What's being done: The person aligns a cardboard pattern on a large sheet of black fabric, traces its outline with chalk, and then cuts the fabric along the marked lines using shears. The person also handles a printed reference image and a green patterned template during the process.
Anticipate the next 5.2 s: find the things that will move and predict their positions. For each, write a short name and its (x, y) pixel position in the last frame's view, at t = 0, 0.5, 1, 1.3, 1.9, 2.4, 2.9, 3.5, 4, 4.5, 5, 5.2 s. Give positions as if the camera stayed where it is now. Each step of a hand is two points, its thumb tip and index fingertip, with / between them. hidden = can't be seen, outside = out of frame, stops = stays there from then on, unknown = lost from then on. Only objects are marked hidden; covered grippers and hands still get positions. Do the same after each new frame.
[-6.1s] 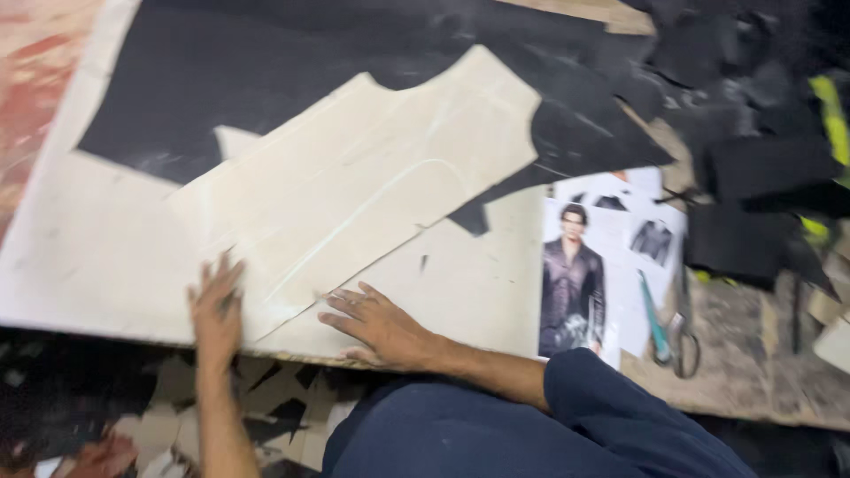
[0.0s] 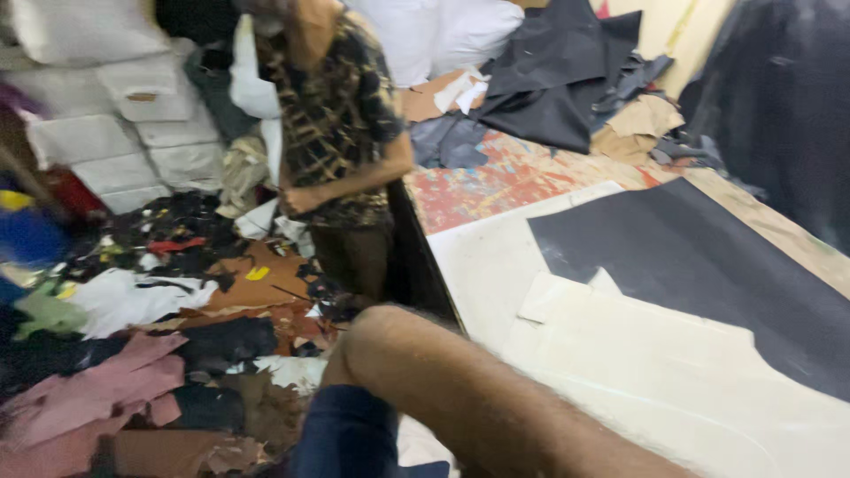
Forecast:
black leather scrap with thin strip: hidden hidden hidden hidden hidden hidden hidden outside outside (599, 461) (533, 348) (509, 349)
left hand: (767, 363)/(785, 267) (836, 411)/outside (550, 473)/(566, 454) (582, 462)/(599, 449) (575, 470)/(590, 456) (562, 463)/(578, 452) outside outside outside (614, 414)/(613, 405) (499, 342)/(503, 284) (495, 345)/(499, 283)
right hand: outside/(575, 457) outside outside outside outside unknown

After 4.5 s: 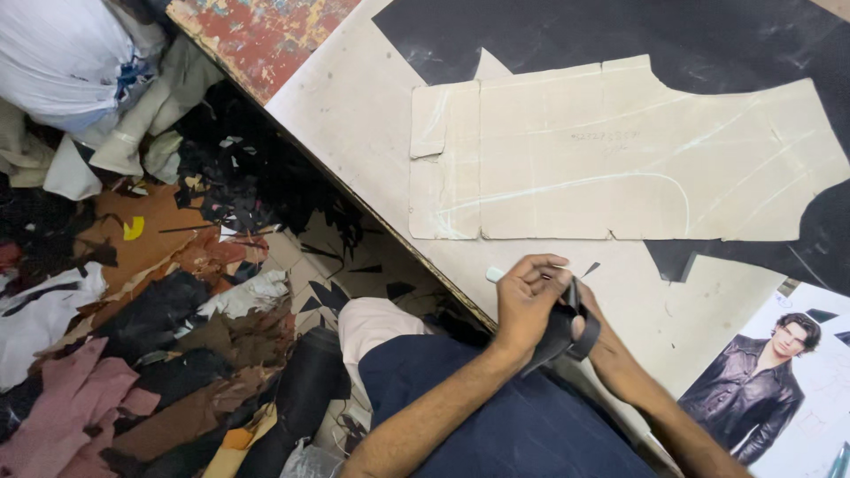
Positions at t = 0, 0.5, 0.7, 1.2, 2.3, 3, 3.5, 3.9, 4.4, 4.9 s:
pale blue tailor's chalk: (494, 274) (494, 274) (494, 274) (494, 274) (494, 274) (494, 274) (498, 277) (546, 197) (533, 194) (529, 199)
black leather scrap with thin strip: (563, 332) (481, 239) (462, 246) (448, 222) (446, 221) (656, 294) outside stops
left hand: (570, 276)/(568, 265) (445, 234)/(425, 173) (444, 237)/(420, 172) (441, 236)/(419, 172) (438, 239)/(419, 172) (445, 227)/(423, 183) (470, 241)/(445, 209) (517, 275)/(497, 237) stops
right hand: (585, 317)/(579, 278) (488, 239)/(473, 209) (467, 235)/(451, 224) (459, 228)/(443, 219) (462, 228)/(446, 216) (694, 304)/(670, 253) (511, 285)/(513, 273) (565, 208)/(555, 196) (553, 200)/(542, 189) (552, 200)/(540, 190)

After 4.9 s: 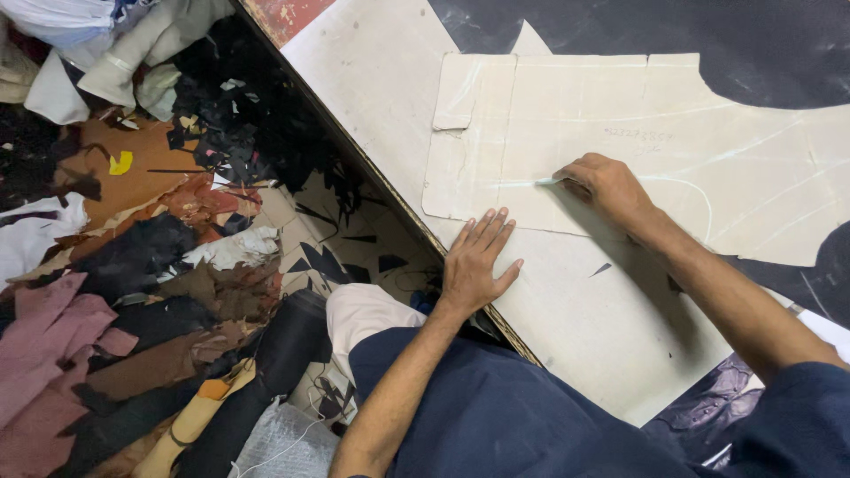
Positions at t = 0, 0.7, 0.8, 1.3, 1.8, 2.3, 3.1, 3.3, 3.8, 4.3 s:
cream cardboard pattern: (640, 151) (640, 151) (640, 151) (640, 151) (640, 151) (640, 151) (640, 151) (750, 166) (758, 157) outside
pale blue tailor's chalk: (547, 182) (510, 185) (505, 186) (481, 187) (538, 213) (566, 277) (710, 373) (713, 375) (701, 369) (695, 344)
left hand: (520, 261)/(512, 221) (516, 256)/(517, 221) (515, 256)/(517, 221) (515, 253)/(515, 223) (493, 226)/(492, 204) (492, 228)/(502, 202) (519, 211)/(492, 176) (518, 211)/(482, 172) (518, 220)/(485, 174) (580, 291)/(577, 240)
right hand: (571, 187)/(560, 175) (529, 189)/(524, 178) (522, 189)/(518, 178) (495, 193)/(491, 182) (542, 226)/(540, 194) (559, 293)/(564, 267) (682, 382)/(698, 355) (683, 388)/(701, 359) (675, 382)/(692, 351) (672, 359)/(700, 332)

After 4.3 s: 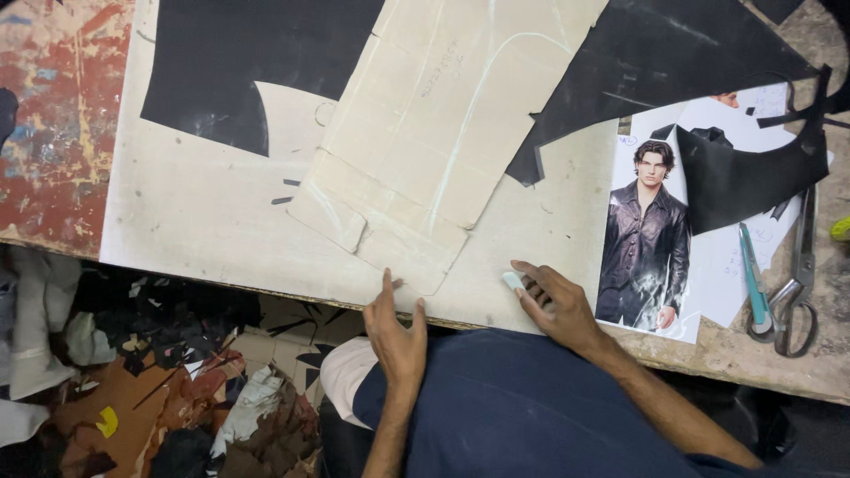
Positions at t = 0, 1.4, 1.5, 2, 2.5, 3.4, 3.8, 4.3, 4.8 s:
pale blue tailor's chalk: (513, 280) (472, 238) (471, 234) (475, 232) (476, 229) (489, 233) (490, 230) (484, 237) (471, 244)
left hand: (421, 303)/(386, 271) (441, 283)/(438, 234) (430, 284)/(435, 234) (415, 269)/(436, 236) (417, 257)/(439, 229) (417, 260)/(441, 223) (416, 260)/(441, 222) (418, 258)/(443, 218) (418, 254)/(443, 215)
right hand: (518, 294)/(515, 263) (487, 233)/(475, 228) (488, 230)/(474, 226) (487, 231)/(481, 220) (486, 239)/(486, 225) (478, 239)/(498, 228) (480, 233)/(498, 227) (475, 236)/(490, 237) (463, 241)/(477, 246)

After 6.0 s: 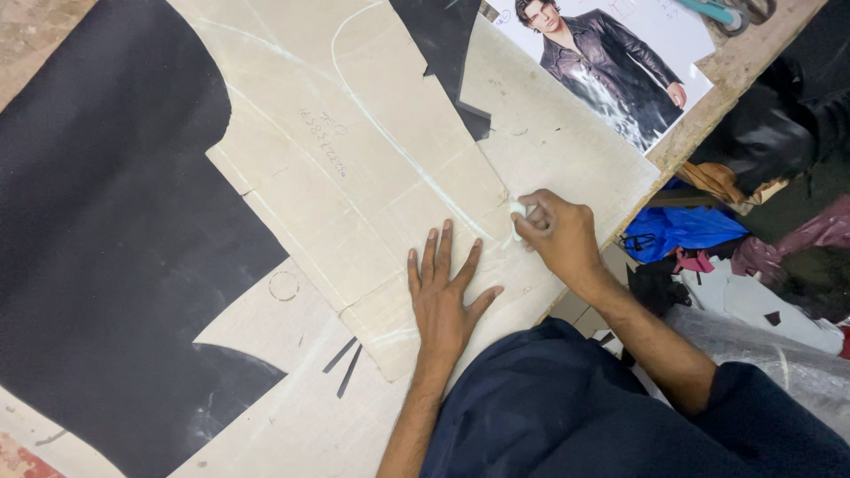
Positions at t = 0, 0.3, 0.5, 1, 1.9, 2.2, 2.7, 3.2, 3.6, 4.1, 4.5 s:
pale blue tailor's chalk: (518, 210) (508, 256) (537, 237) (538, 251) (535, 244) (534, 241) (534, 241) (534, 241) (538, 226) (507, 209) (505, 202)
left hand: (502, 291)/(480, 243) (503, 292)/(481, 243) (478, 282)/(454, 234) (421, 299)/(415, 275) (496, 322)/(496, 286) (497, 325)/(499, 290) (498, 326)/(499, 291) (496, 322)/(496, 285) (492, 305)/(491, 274) (479, 236)/(494, 209) (488, 230)/(497, 207)
right hand: (516, 217)/(520, 202) (503, 256)/(510, 243) (538, 231)/(538, 216) (535, 250)/(539, 223) (540, 258)/(520, 227) (541, 267)/(505, 230) (544, 269)/(512, 234) (547, 243)/(507, 216) (540, 230)/(544, 212) (509, 213)/(513, 187) (505, 207)/(507, 182)

